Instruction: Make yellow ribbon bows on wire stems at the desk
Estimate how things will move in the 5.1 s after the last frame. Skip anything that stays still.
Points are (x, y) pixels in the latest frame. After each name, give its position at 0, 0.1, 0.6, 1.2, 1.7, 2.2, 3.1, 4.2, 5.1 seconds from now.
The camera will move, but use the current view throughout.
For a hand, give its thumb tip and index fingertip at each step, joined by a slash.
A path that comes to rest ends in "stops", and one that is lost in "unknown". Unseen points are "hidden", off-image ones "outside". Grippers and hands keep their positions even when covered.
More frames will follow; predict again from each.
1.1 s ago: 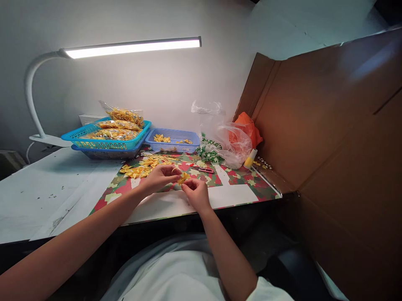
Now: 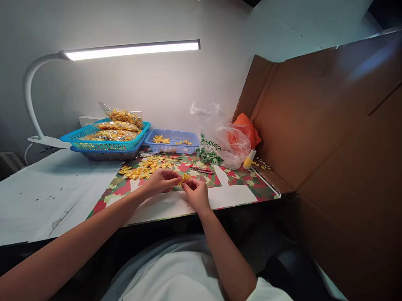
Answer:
yellow ribbon bow with thin tie: (185, 178) (186, 178) (184, 178) (185, 176) (183, 178) (183, 180) (180, 186) (181, 186) (183, 182)
left hand: (184, 180)/(181, 184) (183, 180)/(182, 182) (183, 180)/(182, 181) (183, 179)/(181, 181) (184, 181)/(180, 182) (184, 180)/(175, 178) (182, 184)/(183, 184) (180, 186)/(181, 188) (181, 171)/(180, 170)
right hand: (182, 184)/(180, 185) (182, 183)/(180, 184) (183, 183)/(180, 183) (187, 181)/(185, 179) (183, 180)/(181, 177) (189, 168)/(187, 171) (182, 162)/(182, 163) stops

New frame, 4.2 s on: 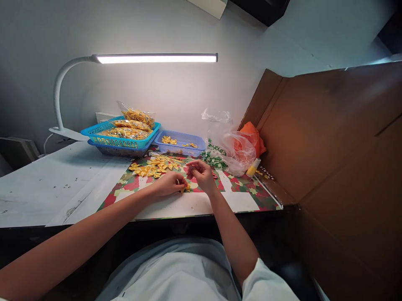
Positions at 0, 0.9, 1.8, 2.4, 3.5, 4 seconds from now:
yellow ribbon bow with thin tie: (187, 187) (190, 183) (185, 174) (188, 182) (184, 181) (185, 181)
left hand: (185, 187)/(186, 189) (189, 172)/(187, 172) (185, 171)/(186, 166) (190, 176)/(188, 179) (187, 176)/(183, 173) (184, 175)/(184, 175)
right hand: (189, 166)/(187, 167) (191, 165)/(189, 165) (188, 170)/(186, 170) (189, 170)/(186, 167) (188, 176)/(188, 177) (188, 175)/(188, 176)

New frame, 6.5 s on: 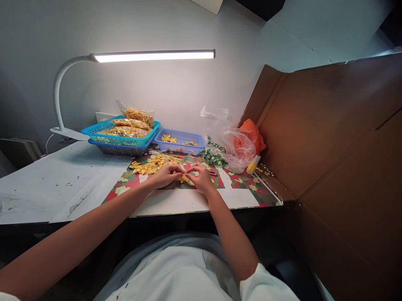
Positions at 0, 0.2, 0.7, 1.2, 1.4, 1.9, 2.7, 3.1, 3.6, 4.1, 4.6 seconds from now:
left hand: (184, 174)/(185, 176) (187, 174)/(186, 176) (185, 173)/(185, 175) (185, 172)/(186, 171) (186, 173)/(186, 175) (188, 171)/(186, 173) (184, 172)/(181, 176) (183, 169)/(183, 170) (191, 171)/(189, 174) (188, 171)/(191, 168) (188, 171)/(191, 167)
right hand: (185, 174)/(186, 174) (184, 174)/(185, 174) (185, 171)/(184, 173) (187, 170)/(186, 172) (188, 169)/(187, 171) (188, 168)/(188, 170) stops

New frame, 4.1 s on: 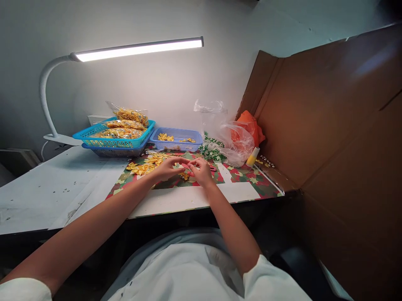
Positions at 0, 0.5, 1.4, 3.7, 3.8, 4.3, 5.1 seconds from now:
left hand: (186, 168)/(189, 165) (186, 168)/(189, 164) (182, 170)/(187, 167) (181, 171)/(179, 177) (182, 171)/(179, 177) (183, 165)/(180, 169) (191, 166)/(189, 169)

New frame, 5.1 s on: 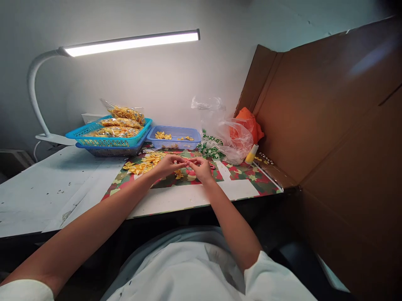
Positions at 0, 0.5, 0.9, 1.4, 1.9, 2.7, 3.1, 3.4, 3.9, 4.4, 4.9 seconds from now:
left hand: (189, 165)/(187, 167) (187, 169)/(186, 168) (184, 169)/(185, 169) (186, 168)/(187, 165) (186, 170)/(186, 165) (185, 168)/(184, 165) (186, 169)/(186, 164) (185, 169)/(185, 164) (185, 169)/(183, 165) (184, 170)/(183, 168) (181, 177)/(180, 176)
right hand: (187, 161)/(186, 163) (189, 160)/(189, 162) (190, 160)/(190, 162) (190, 160)/(190, 162) (192, 159)/(192, 162) (196, 158)/(195, 160) stops

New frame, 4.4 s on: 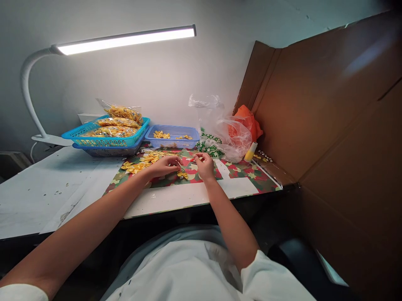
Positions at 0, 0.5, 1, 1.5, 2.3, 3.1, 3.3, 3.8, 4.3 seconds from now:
yellow ribbon bow with thin tie: (183, 175) (182, 176) (182, 163) (182, 161) (183, 159) stops
left hand: (183, 169)/(182, 167) (180, 176)/(179, 175) (179, 165)/(176, 169) (176, 162)/(175, 168) (178, 160)/(176, 166) (180, 158)/(175, 165) stops
right hand: (195, 155)/(193, 157) (195, 158)/(194, 160) (185, 164)/(186, 162) (185, 165)/(187, 163) (184, 160)/(185, 161) (187, 157)/(186, 160) (187, 156)/(185, 158) (186, 158)/(185, 163) (188, 156)/(186, 160)

